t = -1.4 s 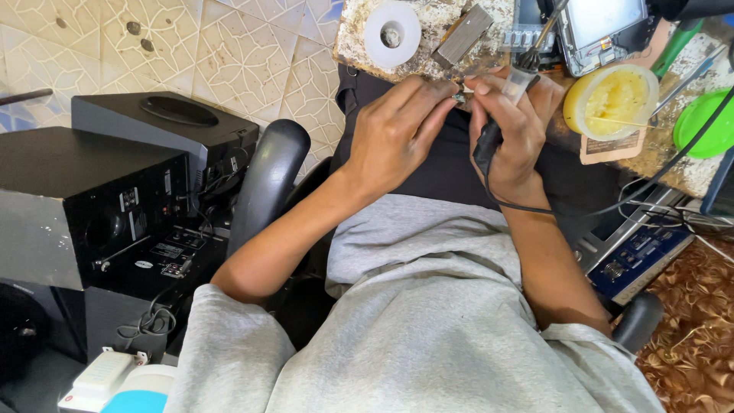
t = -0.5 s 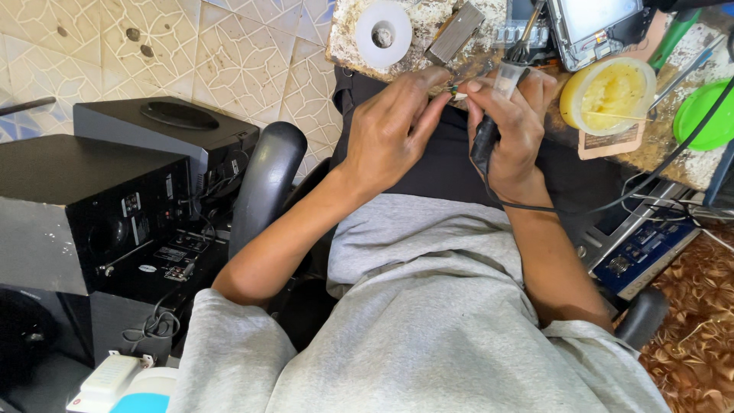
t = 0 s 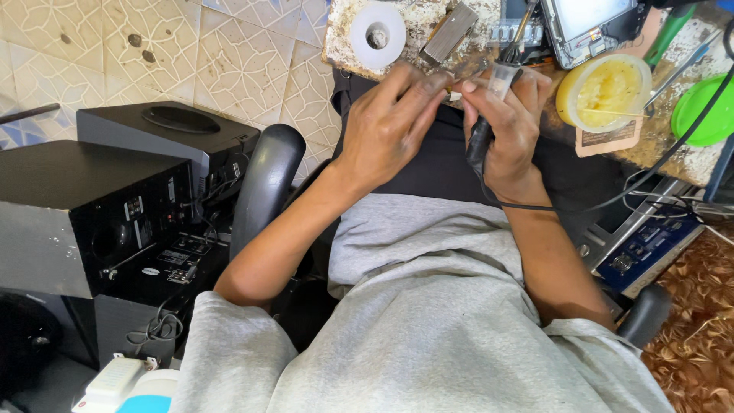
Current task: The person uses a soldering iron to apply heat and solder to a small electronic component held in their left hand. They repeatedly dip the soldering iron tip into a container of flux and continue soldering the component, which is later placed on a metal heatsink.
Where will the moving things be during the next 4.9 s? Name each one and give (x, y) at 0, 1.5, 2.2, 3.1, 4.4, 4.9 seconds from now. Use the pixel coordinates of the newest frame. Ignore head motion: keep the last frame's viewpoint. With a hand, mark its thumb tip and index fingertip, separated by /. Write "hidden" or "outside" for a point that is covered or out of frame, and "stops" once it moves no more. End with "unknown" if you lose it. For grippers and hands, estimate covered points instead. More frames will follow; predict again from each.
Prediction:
soldering iron: (501, 79) (514, 77) (516, 79) (502, 76) (501, 80) (505, 75)
small circuit board: (447, 94) (443, 82) (441, 80) (437, 80) (440, 88) (442, 88)
white USB plug with cut cable: (456, 96) (457, 88) (457, 83) (458, 69) (460, 65) (459, 71)
left hand: (439, 89)/(446, 73) (436, 96)/(439, 70) (438, 94)/(436, 77) (443, 105)/(441, 133) (434, 91)/(444, 111) (440, 97)/(427, 118)

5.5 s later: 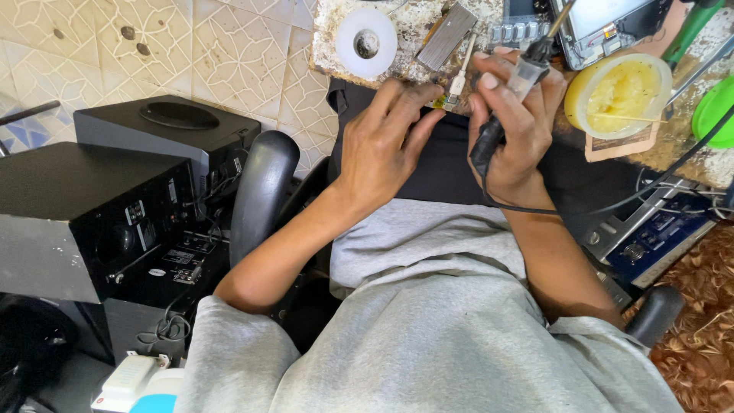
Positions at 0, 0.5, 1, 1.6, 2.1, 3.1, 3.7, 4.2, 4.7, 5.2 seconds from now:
soldering iron: (526, 76) (539, 73) (523, 111) (511, 118) (506, 118) (496, 126) (494, 115) (526, 106) (520, 112) (519, 113)
small circuit board: (439, 102) (440, 102) (441, 102) (442, 103) (438, 107) (436, 110) (438, 109) (444, 112) stops
white USB plug with cut cable: (459, 83) (462, 103) (456, 108) (457, 107) (455, 107) (449, 112) (443, 115) (463, 117) stops
left hand: (440, 111)/(437, 88) (441, 112)/(437, 105) (434, 114)/(443, 112) (434, 118)/(444, 118) (443, 121)/(430, 122) (433, 122)/(441, 132) (437, 121)/(444, 125) (446, 127)/(453, 122) stops
right hand: (477, 99)/(486, 81) (465, 107)/(502, 88) (463, 121)/(480, 119) (469, 119)/(470, 121) (469, 121)/(464, 119) (459, 133)/(455, 129) (439, 126)/(453, 118) (465, 121)/(491, 109) (460, 121)/(479, 113) (459, 122)/(480, 115)

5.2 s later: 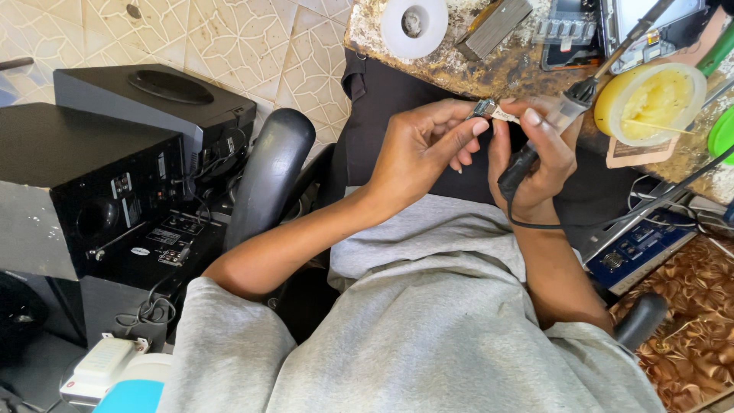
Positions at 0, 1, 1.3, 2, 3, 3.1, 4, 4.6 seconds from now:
soldering iron: (567, 112) (561, 118) (566, 138) (570, 155) (578, 148) (578, 142) (572, 115) (567, 112)
small circuit board: (483, 109) (485, 113) (489, 121) (493, 128) (496, 129) (495, 128) (487, 119) (484, 119)
white USB plug with cut cable: (502, 114) (502, 117) (506, 126) (508, 136) (513, 134) (513, 132) (509, 121) (506, 119)
left hand: (482, 126)/(487, 119) (481, 127)/(487, 124) (486, 132)/(494, 123) (488, 138)/(498, 119) (490, 139)/(499, 130) (490, 141)/(500, 132) (491, 142)/(488, 160) (490, 140)/(488, 150)
right hand: (499, 118)/(527, 112) (498, 122)/(519, 121) (505, 131)/(522, 133) (506, 138)/(527, 152) (511, 136)/(534, 144) (508, 133)/(534, 145) (513, 132)/(534, 123) (501, 123)/(525, 113)

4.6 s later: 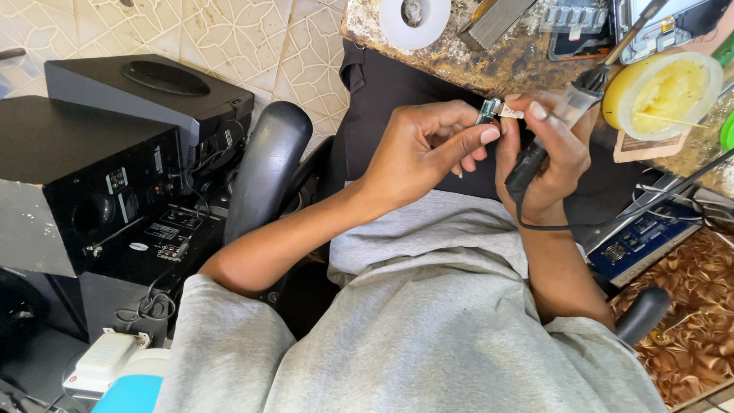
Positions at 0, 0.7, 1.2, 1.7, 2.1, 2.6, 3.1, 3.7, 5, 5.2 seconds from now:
soldering iron: (576, 103) (569, 104) (554, 88) (546, 87) (547, 87) (545, 87) (544, 88) (544, 86) (660, 43) (641, 44)
small circuit board: (487, 111) (486, 110) (482, 99) (482, 94) (482, 93) (482, 94) (482, 94) stops
white USB plug with cut cable: (510, 111) (507, 112) (500, 100) (496, 95) (496, 95) (495, 94) (495, 95) (494, 89) stops
left hand: (494, 133)/(491, 143) (488, 127)/(484, 141) (484, 115)/(480, 137) (485, 109)/(473, 136) (484, 110)/(477, 135) (484, 110)/(482, 133) (483, 106)/(482, 135) (479, 104)/(489, 125) (480, 105)/(485, 126) (478, 105)/(483, 126)
right hand: (505, 115)/(531, 105) (502, 116)/(522, 106) (495, 105)/(510, 89) (498, 104)/(506, 94) (499, 104)/(503, 93) (498, 102)/(502, 91) (502, 100)/(504, 93) (496, 97)/(508, 95) (561, 84)/(606, 59) (550, 78)/(586, 54)

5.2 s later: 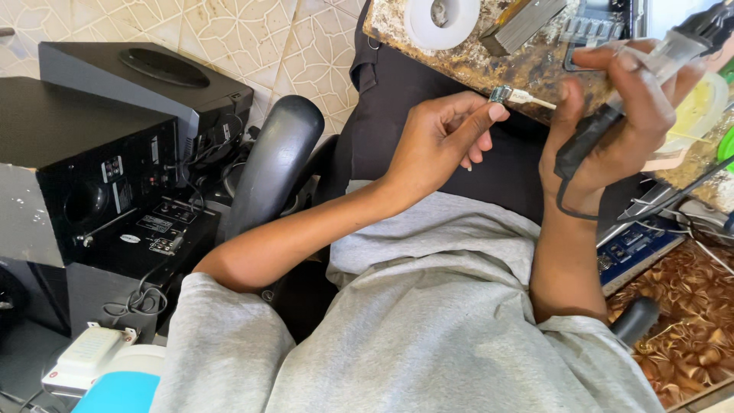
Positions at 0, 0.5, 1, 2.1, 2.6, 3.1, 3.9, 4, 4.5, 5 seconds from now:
soldering iron: (667, 60) (590, 90) (586, 90) (609, 89) (622, 89) (634, 99) (637, 99) (637, 99) (622, 91) (611, 99)
small circuit board: (500, 95) (499, 95) (502, 92) (488, 79) (501, 82) stops
white USB plug with cut cable: (521, 96) (520, 96) (523, 95) (540, 94) (553, 92) (563, 109) (571, 109) (570, 109) (559, 96) hidden
gray metal heatsink block: (525, 23) (525, 23) (525, 23) (525, 23) (525, 23) (525, 23) (525, 23) (525, 23) (525, 23) (516, 36)
left hand: (500, 110)/(500, 132) (498, 109)/(497, 132) (499, 107)/(502, 129) (480, 87)/(481, 106) (517, 104)/(542, 83) (501, 63)/(577, 47) (501, 99)/(569, 21) (527, 91)/(579, 26) (479, 97)/(467, 117) (491, 105)/(550, 35)
right hand: (574, 88)/(613, 67) (518, 105)/(548, 102) (526, 105)/(545, 95) (540, 102)/(566, 95) (546, 106)/(576, 99) (561, 114)/(593, 103) (566, 113)/(603, 100) (566, 114)/(602, 100) (551, 102)/(587, 92) (553, 125)/(561, 98)

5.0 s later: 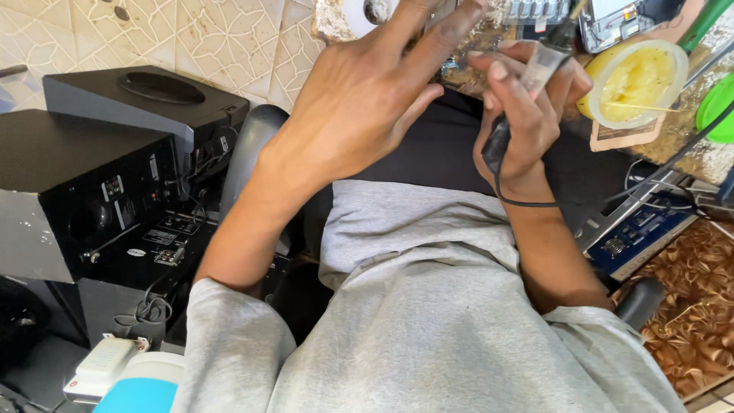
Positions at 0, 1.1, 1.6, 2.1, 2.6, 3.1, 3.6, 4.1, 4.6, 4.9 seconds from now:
soldering iron: (541, 69) (510, 57) (507, 62) (564, 78) (571, 78) (592, 82) (580, 99) (573, 132) (565, 110) (565, 112)
small circuit board: (450, 64) hidden (442, 83) stops
white USB plug with cut cable: hidden hidden hidden (492, 66) (492, 66) (492, 66) (500, 69) (488, 82) (461, 106) (450, 94)
gray metal heatsink block: (440, 16) (431, 59) (433, 56) (433, 64) (430, 48) stops
left hand: (437, 88)/(474, 11) (422, 90)/(455, 4) (417, 88)/(456, 3) (410, 77)/(450, 16) (423, 98)/(453, 15) (449, 112)/(441, 168) (493, 105)/(496, 116) (495, 114)/(501, 118) (466, 134)/(462, 143) (453, 121)/(455, 129)
right hand: (491, 101)/(494, 73) (450, 83)/(461, 63) (449, 88)/(459, 69) (498, 96)/(511, 88) (505, 97)/(519, 88) (517, 102)/(541, 89) (514, 113)/(533, 97) (509, 140)/(530, 127) (504, 122)/(521, 112) (500, 125)/(520, 117)

